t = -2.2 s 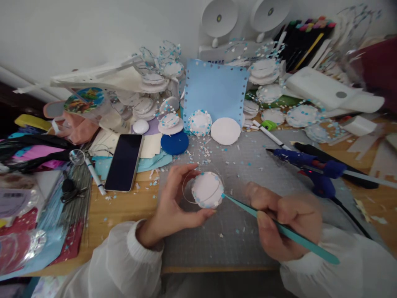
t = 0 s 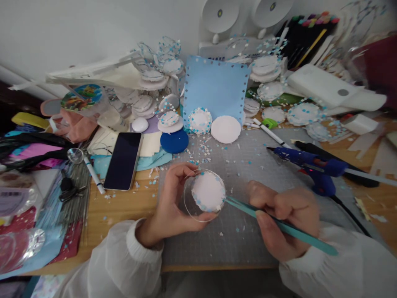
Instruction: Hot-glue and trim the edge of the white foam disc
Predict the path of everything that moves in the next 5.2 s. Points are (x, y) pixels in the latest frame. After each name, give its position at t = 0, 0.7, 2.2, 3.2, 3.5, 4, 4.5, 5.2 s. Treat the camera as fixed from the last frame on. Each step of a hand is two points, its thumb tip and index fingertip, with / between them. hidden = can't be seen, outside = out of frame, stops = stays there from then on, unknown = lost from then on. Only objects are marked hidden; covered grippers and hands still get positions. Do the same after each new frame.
white foam disc with wire loops and blue bits: (208, 191) (207, 192) (207, 193) (216, 202) (217, 204) (224, 204) (220, 203) (219, 199)
teal tweezers: (280, 226) (280, 222) (279, 219) (258, 198) (248, 198) (249, 193) (245, 195) (267, 163)
left hand: (215, 216)/(196, 176) (215, 219)/(195, 178) (214, 219)/(193, 176) (215, 227)/(211, 185) (217, 231)/(215, 183) (219, 239)/(217, 183) (217, 228)/(215, 184) (211, 225)/(207, 178)
right hand: (257, 212)/(287, 227) (261, 209)/(282, 220) (264, 212)/(277, 215) (237, 187)/(236, 193) (227, 195)/(237, 202) (228, 186)/(237, 198) (227, 189)/(235, 199) (279, 145)/(262, 160)

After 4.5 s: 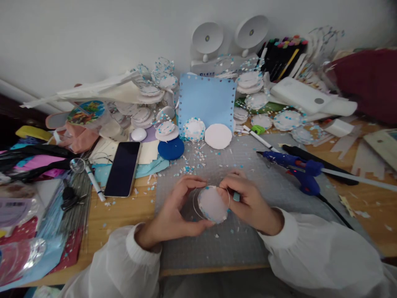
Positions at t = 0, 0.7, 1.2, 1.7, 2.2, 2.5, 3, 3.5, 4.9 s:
white foam disc with wire loops and blue bits: (213, 204) (211, 200) (209, 200) (211, 200) (214, 212) (210, 208) stops
teal tweezers: (236, 196) (255, 166) (256, 162) (257, 161) (253, 167) (246, 175) (230, 196) (226, 194) (216, 174)
left hand: (212, 228)/(208, 187) (205, 225)/(200, 182) (204, 222)/(199, 180) (204, 222)/(199, 180) (211, 238)/(215, 195) (213, 237)/(212, 189) (197, 193)/(196, 196) (194, 195)/(193, 202) (177, 177)/(176, 174)
right hand: (220, 191)/(227, 201) (264, 150)/(250, 164) (246, 156)/(245, 160) (248, 157)/(248, 153) (238, 166)/(238, 159) (233, 179)/(235, 172) (223, 204)/(221, 198) (223, 200)/(222, 195) (210, 175)/(210, 174)

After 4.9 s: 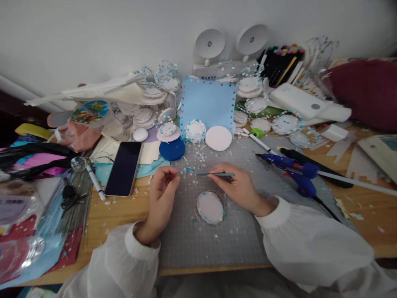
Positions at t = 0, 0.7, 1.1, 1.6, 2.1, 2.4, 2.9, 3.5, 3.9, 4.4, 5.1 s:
teal tweezers: (216, 175) (215, 175) (220, 170) (217, 175) (221, 171) (218, 179) (219, 181) (225, 173) (218, 178) (229, 168) (225, 179)
left hand: (178, 177)/(177, 174) (182, 179)/(181, 177) (182, 178)/(182, 175) (181, 176)/(176, 188) (169, 179)/(178, 186) (162, 177)/(176, 183) (168, 177)/(177, 184) (186, 180)/(191, 180) (184, 179)/(189, 179) (186, 180)/(190, 178) (194, 187)/(199, 189)
right hand: (211, 176)/(210, 175) (209, 177)/(209, 177) (213, 173)/(215, 171) (212, 176)/(211, 175) (213, 173)/(215, 170) (212, 181)/(213, 180) (212, 183)/(213, 184) (217, 175)/(220, 174) (212, 180)/(213, 181) (219, 170)/(224, 170) (221, 180)/(225, 178)

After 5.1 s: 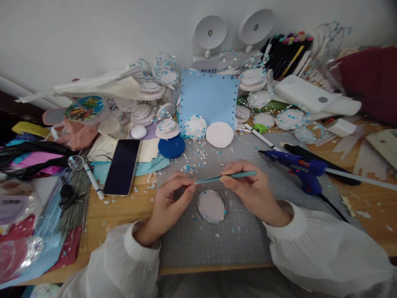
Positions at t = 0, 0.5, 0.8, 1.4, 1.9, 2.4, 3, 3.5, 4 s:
teal tweezers: (227, 177) (227, 177) (227, 177) (227, 176) (227, 176) (227, 177) (245, 200) (193, 213) (186, 215)
left hand: (194, 186)/(199, 188) (195, 185)/(199, 187) (195, 186)/(199, 189) (194, 185)/(199, 187) (195, 186)/(199, 188) (196, 186)/(200, 188) (194, 190)/(202, 193) (192, 191)/(197, 205) (192, 194)/(192, 209)
right hand: (222, 178)/(226, 176) (222, 179)/(227, 178) (221, 178)/(226, 177) (223, 178)/(227, 175) (222, 179)/(226, 175) (222, 179)/(227, 178) (231, 194)/(228, 197) (210, 221)/(199, 222) (307, 190)/(318, 182)

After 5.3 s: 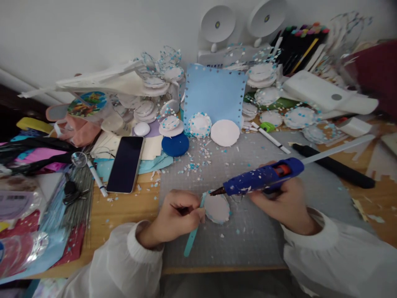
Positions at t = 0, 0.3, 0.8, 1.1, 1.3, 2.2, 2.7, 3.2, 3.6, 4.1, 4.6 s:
white foam disc with wire loops and blue bits: (217, 208) (217, 208) (217, 208) (217, 208) (217, 208) (217, 208) (217, 208) (217, 208) (217, 208) (213, 201) (213, 205)
teal tweezers: (196, 224) (195, 226) (195, 226) (195, 226) (195, 226) (194, 220) (198, 220) (202, 221) (295, 172) (289, 164) (264, 181)
blue hot glue gun: (264, 178) (261, 179) (260, 179) (259, 179) (259, 179) (313, 166) (318, 169) stops
left hand: (206, 209)/(197, 229) (206, 211)/(193, 229) (207, 211)/(190, 228) (206, 212)/(191, 229) (206, 212)/(191, 229) (201, 198)/(202, 212) (199, 194)/(203, 209) unknown
right hand: (251, 186)/(261, 194) (250, 186)/(260, 193) (248, 187)/(258, 192) (248, 187)/(255, 190) (249, 186)/(254, 189) (302, 174)/(311, 170) (308, 228)/(306, 200) (203, 221)/(199, 217) (260, 169)/(265, 168) (274, 166)/(284, 169) (254, 183)/(262, 184)

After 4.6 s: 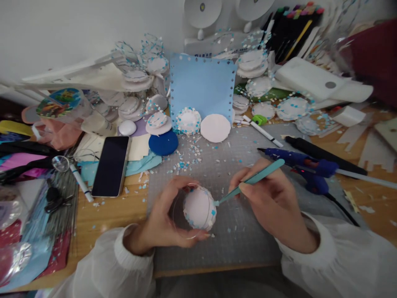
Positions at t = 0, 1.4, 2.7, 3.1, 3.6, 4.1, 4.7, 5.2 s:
teal tweezers: (251, 181) (248, 182) (277, 231) (273, 233) (247, 184) (245, 174) (253, 170) (252, 180)
left hand: (206, 237)/(197, 184) (209, 237)/(200, 185) (209, 229)/(194, 192) (208, 226)/(193, 188) (205, 225)/(192, 188) (205, 226)/(190, 183) (208, 223)/(205, 184) (209, 225)/(205, 186)
right hand: (241, 184)/(248, 185) (234, 186)/(240, 185) (236, 225)/(240, 229) (233, 222)/(234, 223) (234, 190)/(237, 183) (239, 174)/(242, 170) (250, 173)/(254, 166) (238, 186)/(239, 179)

